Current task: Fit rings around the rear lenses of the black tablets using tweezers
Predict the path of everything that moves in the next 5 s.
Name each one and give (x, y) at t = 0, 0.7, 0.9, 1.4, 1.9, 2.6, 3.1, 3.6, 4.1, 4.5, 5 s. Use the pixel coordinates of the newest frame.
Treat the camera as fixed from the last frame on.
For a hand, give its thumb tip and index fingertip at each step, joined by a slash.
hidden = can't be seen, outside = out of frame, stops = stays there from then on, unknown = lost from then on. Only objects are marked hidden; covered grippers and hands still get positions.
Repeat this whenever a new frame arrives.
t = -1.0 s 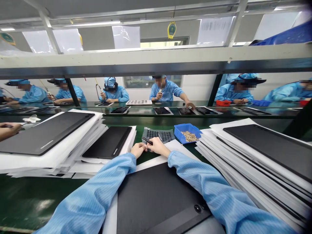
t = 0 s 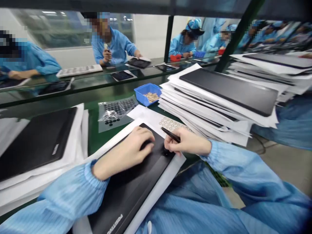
black tweezers: (171, 135) (178, 137) (177, 138) (191, 127) (199, 145) (198, 148) (198, 148) (197, 146) (198, 147) (198, 147) (198, 125)
left hand: (150, 141)/(154, 141) (162, 149)/(170, 140) (162, 150)/(169, 141) (159, 149)/(173, 145) (160, 149)/(171, 150) (159, 150)/(171, 149) (159, 150)/(171, 150) (160, 150)/(171, 150) (159, 149)/(171, 150) (160, 149)/(171, 150) (163, 149)/(170, 149)
right hand: (168, 147)/(167, 149) (177, 150)/(175, 149) (176, 149)/(175, 149) (179, 132)/(181, 142) (178, 148)/(181, 145) (177, 150)/(179, 146) (177, 150)/(179, 146) (179, 148)/(180, 145) (178, 148)/(179, 146) (178, 148)/(179, 145) (179, 127)/(181, 130)

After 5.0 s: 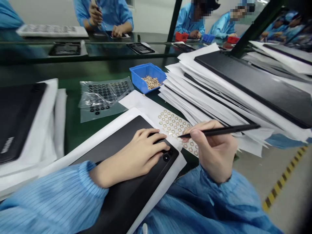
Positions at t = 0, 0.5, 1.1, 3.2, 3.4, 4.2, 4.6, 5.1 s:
black tweezers: (219, 131) (116, 89) (143, 100) (101, 103) (99, 75) (210, 121) (177, 106) (175, 108)
left hand: (162, 152)/(170, 151) (165, 161)/(167, 153) (131, 128)/(132, 125) (94, 101)/(93, 98) unknown
right hand: (189, 130)/(191, 133) (108, 101)/(113, 103) (140, 108)/(143, 111) (95, 107)/(94, 104) (88, 80)/(89, 82) (199, 110)/(189, 124) (165, 107)/(167, 108) (164, 108)/(169, 111)

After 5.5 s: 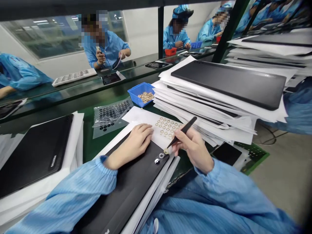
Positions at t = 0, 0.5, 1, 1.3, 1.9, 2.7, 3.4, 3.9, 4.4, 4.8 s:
black tweezers: (182, 132) (183, 139) (183, 139) (183, 140) (188, 142) (188, 146) (138, 74) (107, 121) (109, 127) (106, 124)
small gold adhesive ring: (166, 151) (162, 153) (162, 153) (162, 153) (163, 151) (163, 158) hidden hidden hidden hidden
left hand: (152, 137)/(156, 134) (149, 168)/(163, 163) (150, 167)/(163, 163) (149, 167)/(164, 163) (149, 165)/(164, 156) (150, 164)/(160, 157) (152, 167)/(156, 163) (101, 128)/(97, 125) (98, 126)/(97, 126) (97, 124)/(98, 124)
right hand: (173, 129)/(174, 134) (172, 138)/(174, 143) (172, 140)/(173, 145) (171, 141)/(173, 145) (176, 143)/(176, 145) (178, 147)/(178, 150) (133, 79)/(133, 79) (105, 127)/(107, 125) (106, 132)/(107, 129) (103, 131)/(107, 130)

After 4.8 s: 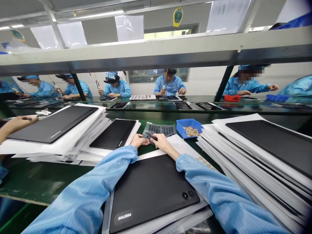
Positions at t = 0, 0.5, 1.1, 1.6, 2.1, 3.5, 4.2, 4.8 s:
black tweezers: (152, 136) (152, 137) (157, 134) (186, 162) (202, 180) (224, 196) stops
left hand: (147, 133)/(147, 134) (148, 134)/(148, 135) (148, 137)/(146, 136) (159, 151)/(160, 152) (182, 185)/(183, 189) (177, 190)/(193, 198) stops
right hand: (149, 140)/(150, 140) (149, 141)/(150, 142) (151, 138)/(153, 139) (185, 172)/(184, 176) (195, 193)/(194, 192) (206, 187)/(204, 191) stops

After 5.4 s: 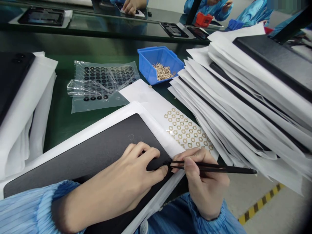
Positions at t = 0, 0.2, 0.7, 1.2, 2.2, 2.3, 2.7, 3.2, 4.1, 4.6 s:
black tweezers: (214, 168) (212, 164) (213, 164) (213, 166) (213, 164) (213, 164) (235, 165) (115, 75) (147, 104) (146, 104)
black tablet: (95, 170) (95, 170) (95, 170) (95, 170) (95, 170) (95, 170) (95, 170) (95, 170) (114, 165) (114, 173)
left hand: (145, 173)/(167, 171) (145, 172)/(167, 170) (144, 173)/(167, 170) (145, 173)/(167, 170) (146, 173)/(168, 171) (147, 172)/(164, 171) (149, 170)/(153, 174) (152, 171)/(152, 170) (116, 116)/(112, 113) (115, 114)/(113, 122)
right hand: (185, 157)/(184, 166) (183, 156)/(183, 165) (186, 155)/(185, 165) (185, 156)/(185, 168) (183, 157)/(182, 167) (185, 157)/(183, 167) (206, 158)/(203, 169) (101, 85)/(110, 92) (141, 112)/(152, 118) (131, 118)/(135, 119)

